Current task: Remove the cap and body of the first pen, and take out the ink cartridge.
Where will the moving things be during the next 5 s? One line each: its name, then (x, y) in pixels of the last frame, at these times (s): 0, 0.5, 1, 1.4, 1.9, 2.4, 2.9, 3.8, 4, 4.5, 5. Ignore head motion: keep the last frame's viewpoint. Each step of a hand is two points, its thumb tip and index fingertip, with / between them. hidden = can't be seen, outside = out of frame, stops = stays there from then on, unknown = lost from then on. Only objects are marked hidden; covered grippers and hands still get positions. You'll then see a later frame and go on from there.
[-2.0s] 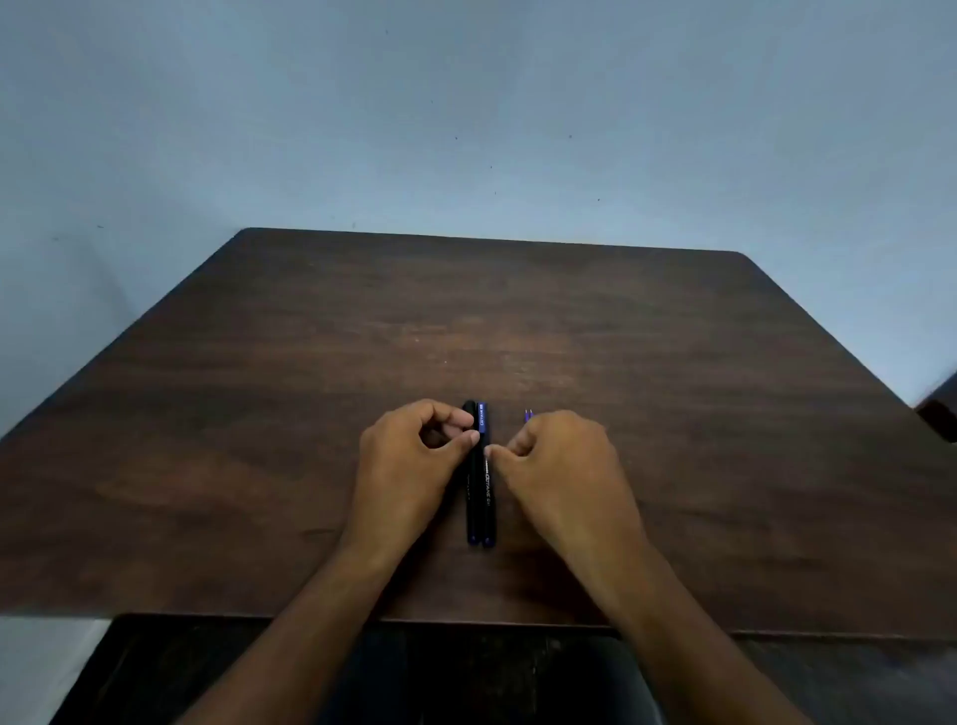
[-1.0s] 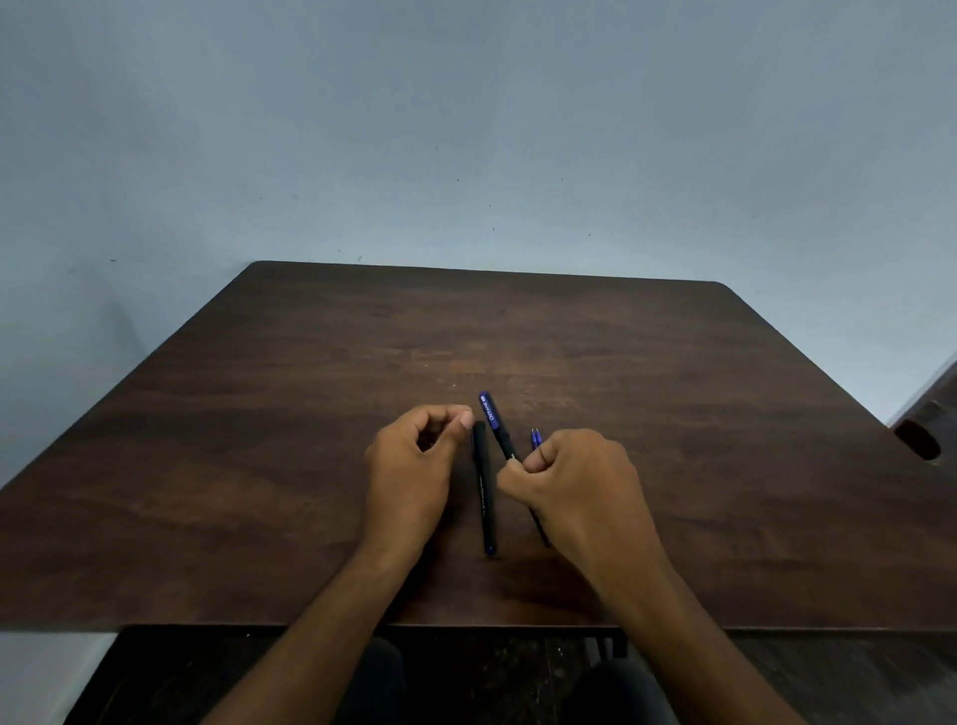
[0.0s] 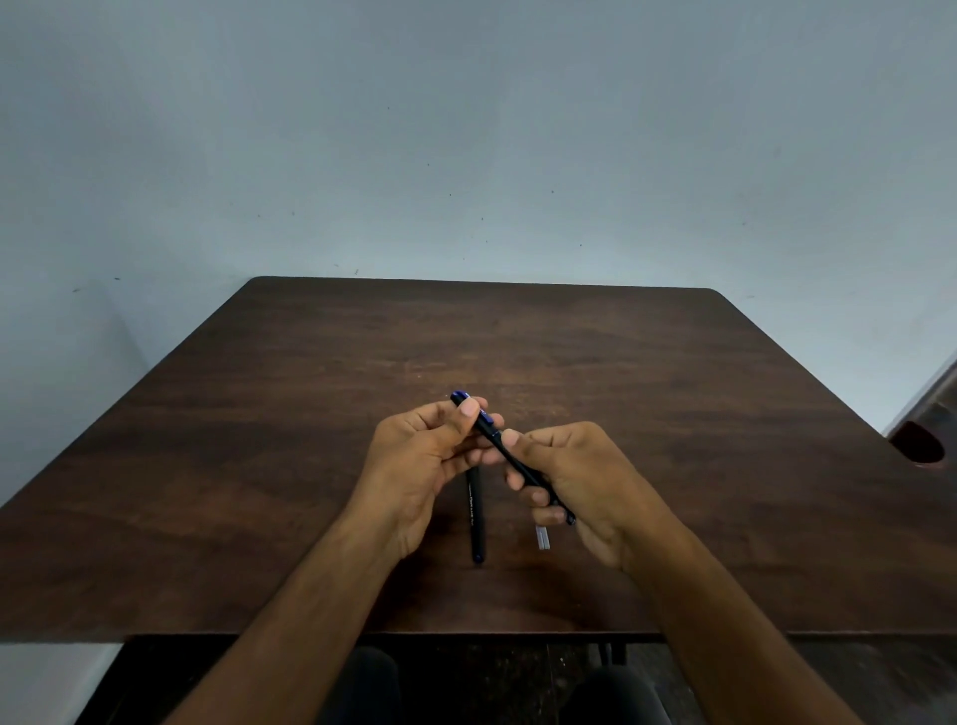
black pen barrel: (538, 480) (535, 477) (522, 463) (536, 472) (529, 486) (515, 496) (511, 493) stops
black pen cap with blue clip: (473, 411) (471, 418) (471, 424) (418, 397) (409, 439) (407, 444) hidden hidden hidden hidden hidden
black pen grip section with blue tip: hidden hidden hidden (490, 433) (477, 443) (466, 448) (458, 440) (449, 427) (454, 432) (458, 426) (450, 426)
left hand: (475, 405)/(486, 410) (469, 409)/(482, 420) (469, 414)/(480, 425) (417, 385)/(427, 397) (421, 419)/(408, 429) (421, 431)/(402, 440) (432, 429)/(441, 425) (461, 411)/(464, 439) (457, 430)/(472, 417) (460, 423)/(478, 409) (469, 414)/(455, 437)
right hand: (506, 437)/(486, 466) (505, 439)/(501, 481) (506, 443)/(503, 477) (518, 448)/(515, 482) (503, 458)/(495, 494) (489, 462)/(478, 498) (482, 460)/(470, 493) (476, 448)/(466, 481) (482, 448)/(470, 483) (484, 444)/(469, 475) (477, 448)/(461, 478)

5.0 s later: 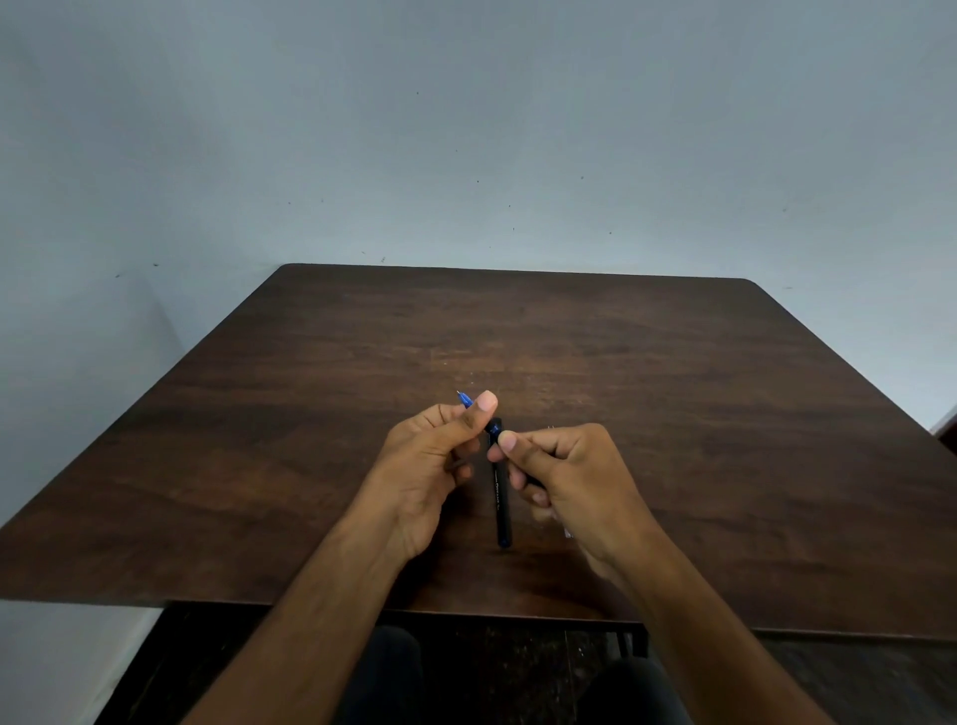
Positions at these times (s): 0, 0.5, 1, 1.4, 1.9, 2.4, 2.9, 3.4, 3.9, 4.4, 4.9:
black pen grip section with blue tip: (478, 411) (479, 404) (482, 407) (484, 406) (479, 404) (472, 399) (426, 385) (439, 479) (439, 477) (434, 487) (434, 487)
left hand: (498, 400)/(484, 422) (490, 402)/(487, 407) (489, 411)/(496, 402) (488, 407)/(499, 399) (486, 396)/(481, 403) (474, 389)/(470, 391) (427, 377)/(428, 381) (457, 470)/(438, 475) (460, 477)/(434, 475) (463, 442)/(452, 446) (481, 415)/(482, 418)
right hand: (505, 434)/(489, 463) (506, 431)/(489, 456) (509, 431)/(491, 457) (511, 432)/(493, 456) (510, 438)/(491, 438) (508, 440)/(493, 432) (505, 445)/(491, 440) (504, 443)/(488, 440) (507, 445)/(493, 440) (506, 445)/(493, 456) (502, 445)/(489, 456)

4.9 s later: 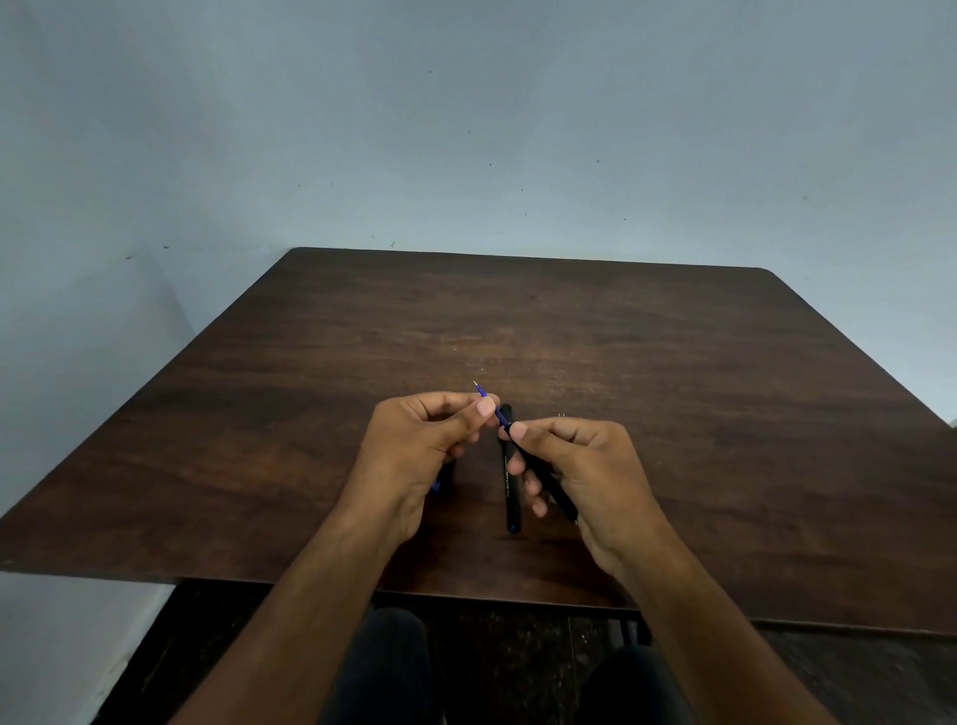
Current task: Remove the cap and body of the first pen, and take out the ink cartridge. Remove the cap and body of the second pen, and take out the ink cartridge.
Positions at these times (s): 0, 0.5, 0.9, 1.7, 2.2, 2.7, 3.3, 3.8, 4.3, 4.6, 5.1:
black pen barrel: (546, 475) (540, 482) (540, 483) (523, 484) (528, 481) (537, 463) (514, 437) (510, 447) (508, 448) stops
blue ink cartridge: (498, 411) (461, 391) (414, 386) (377, 469) stops
blue ink cartridge: hidden (562, 419) (562, 419) (562, 419) (562, 419) (562, 419) (562, 419) (562, 419) (578, 471) (588, 473) (610, 409)
left hand: (493, 400)/(493, 403) (432, 355)/(434, 363) (389, 340)/(390, 350) (404, 420)/(387, 433) (404, 419)/(381, 432) (482, 405)/(465, 414) (544, 442)/(541, 413) (524, 451)/(520, 428) (524, 458)/(518, 430) stops
right hand: (514, 430)/(500, 441) (508, 438)/(496, 448) (505, 437)/(493, 447) (491, 439)/(477, 450) (497, 436)/(483, 445) (520, 413)/(513, 411) (561, 414)/(553, 420) (573, 449)/(588, 465) (565, 452)/(602, 452) (559, 455)/(595, 451) (612, 394)/(611, 416)

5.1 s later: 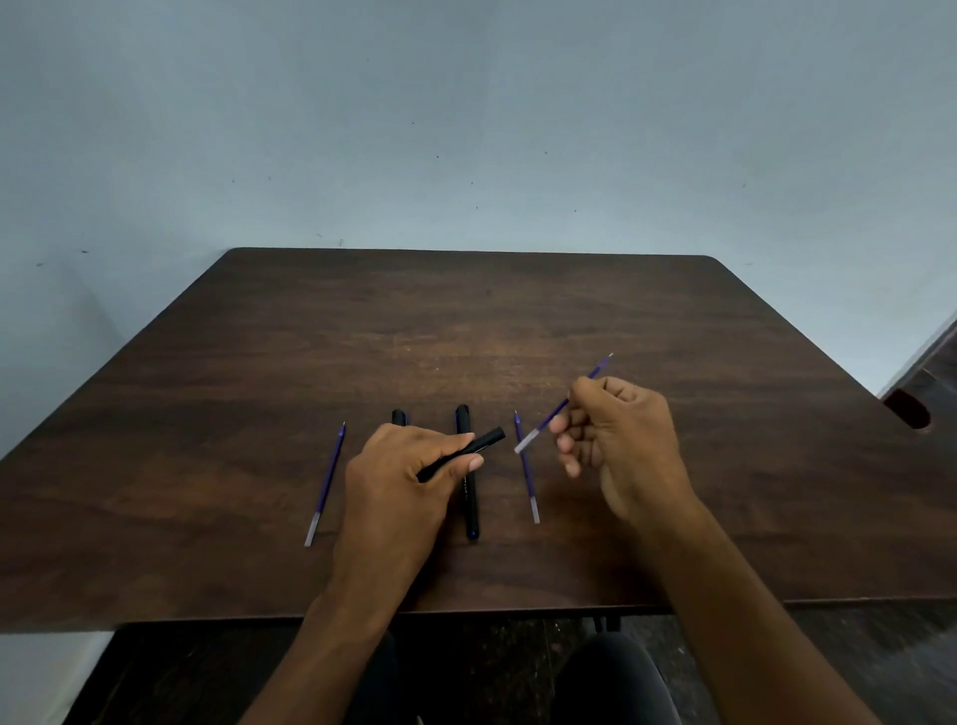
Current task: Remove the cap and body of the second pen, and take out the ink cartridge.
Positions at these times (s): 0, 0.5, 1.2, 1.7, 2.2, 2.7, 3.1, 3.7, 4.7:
black pen barrel: (459, 454) (459, 454) (457, 451) (452, 451) (422, 439) (336, 438) (341, 443) (375, 438) (434, 445)
black pen grip section with blue tip: (397, 480) (397, 480) (397, 480) (397, 480) (397, 480) (397, 480) (392, 491) (500, 420) (520, 426)
blue ink cartridge: (564, 404) (558, 389) (518, 409) (505, 417) (474, 403) (360, 400) (342, 413) (399, 408) (477, 425)
left hand: (477, 462)/(470, 431) (479, 465)/(472, 435) (475, 458)/(468, 430) (473, 460)/(466, 433) (439, 449)/(430, 420) (357, 445)/(349, 418) (361, 452)/(352, 422) (391, 447)/(387, 418) (442, 458)/(443, 431)
right hand: (567, 387)/(567, 410) (558, 387)/(552, 402) (509, 416)/(509, 436) (526, 400)/(526, 415) (496, 394)/(498, 401) (416, 452)/(399, 442) (389, 489)/(359, 477) (483, 425)/(475, 415) (496, 440)/(487, 417)

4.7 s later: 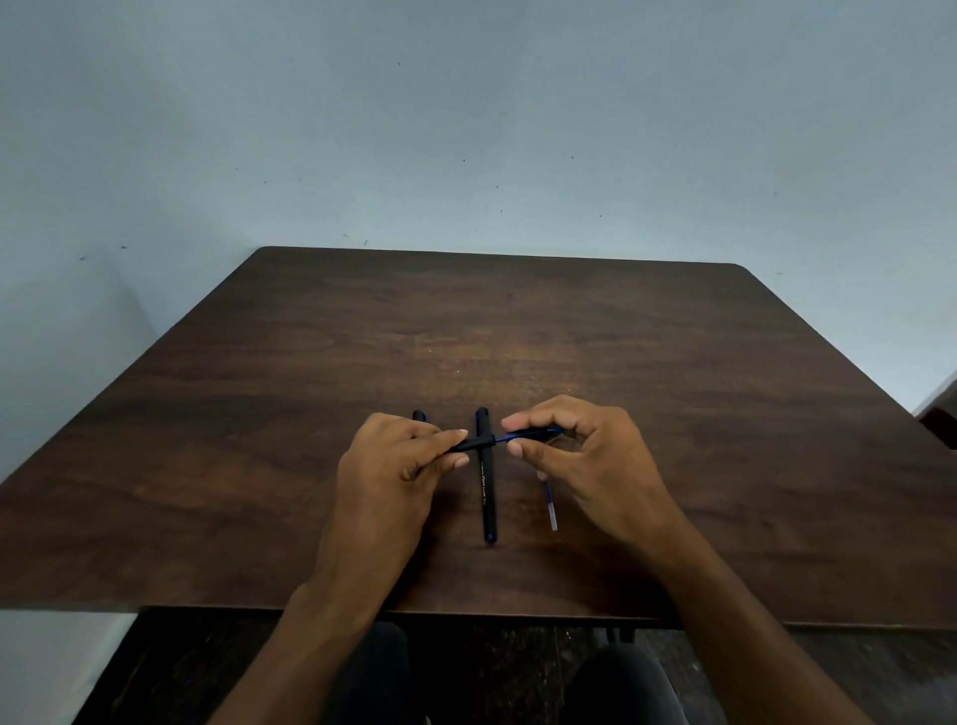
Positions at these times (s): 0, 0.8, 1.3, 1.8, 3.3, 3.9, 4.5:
black pen grip section with blue tip: (540, 433) (521, 434) (516, 440) (512, 433) (515, 439) stops
right hand: (515, 446)/(507, 423) (499, 452)/(499, 427) (495, 427)/(506, 450) (521, 429)/(519, 423) (528, 437)/(524, 427) (524, 432)/(519, 426) (528, 421)/(526, 453)

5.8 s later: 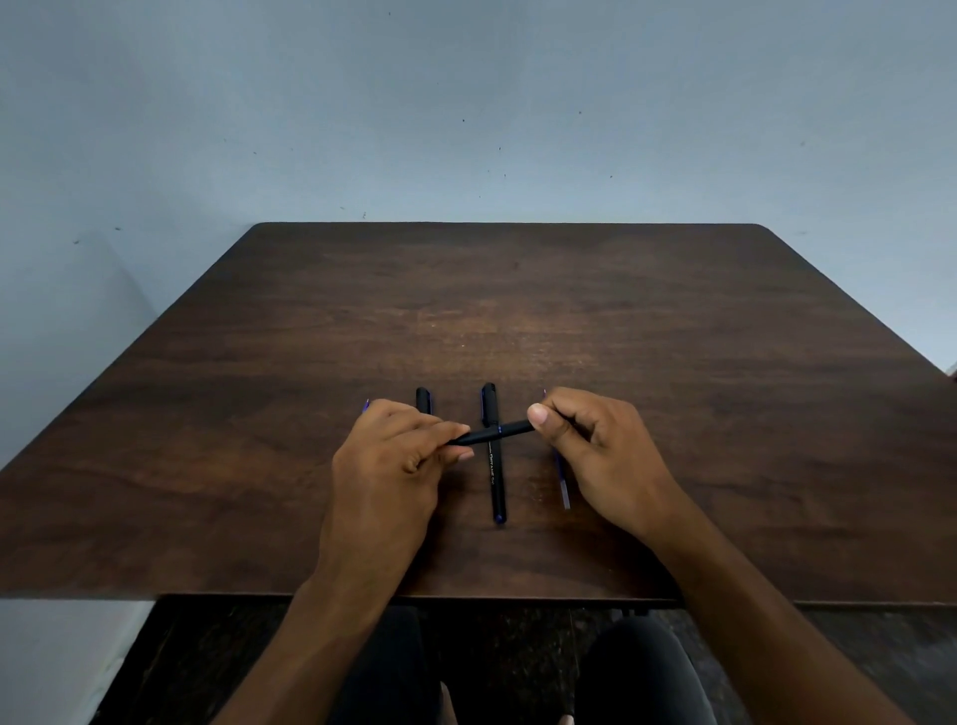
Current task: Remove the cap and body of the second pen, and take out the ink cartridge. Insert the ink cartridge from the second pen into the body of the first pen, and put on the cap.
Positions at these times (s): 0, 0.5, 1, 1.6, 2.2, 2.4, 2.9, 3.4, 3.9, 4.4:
black pen barrel: (455, 441) (413, 412) (395, 406) (397, 414) (435, 423) (438, 426) (439, 423) (441, 422) (432, 423) (441, 432)
black pen cap with blue clip: (423, 401) hidden hidden (450, 378) (554, 351) (551, 352) (511, 376) (504, 379) (492, 385) (494, 360)
black pen grip section with blue tip: (522, 428) (465, 360) (430, 342) (442, 347) (491, 384) (496, 387) hidden hidden hidden hidden
left hand: (464, 454)/(460, 428) (424, 410)/(432, 392) (408, 405)/(412, 374) (413, 407)/(417, 378) (444, 428)/(447, 401) (448, 431)/(454, 402) (448, 428)/(454, 402) (444, 430)/(452, 406) (432, 431)/(439, 406) (464, 427)/(465, 399)
right hand: (531, 401)/(561, 445) (525, 406)/(528, 406) (421, 401)/(432, 401) (444, 384)/(448, 380) (549, 350)/(533, 351) (546, 354)/(536, 350) (507, 380)/(507, 375) (497, 387)/(489, 383) (482, 391)/(472, 390) (475, 384)/(472, 387)

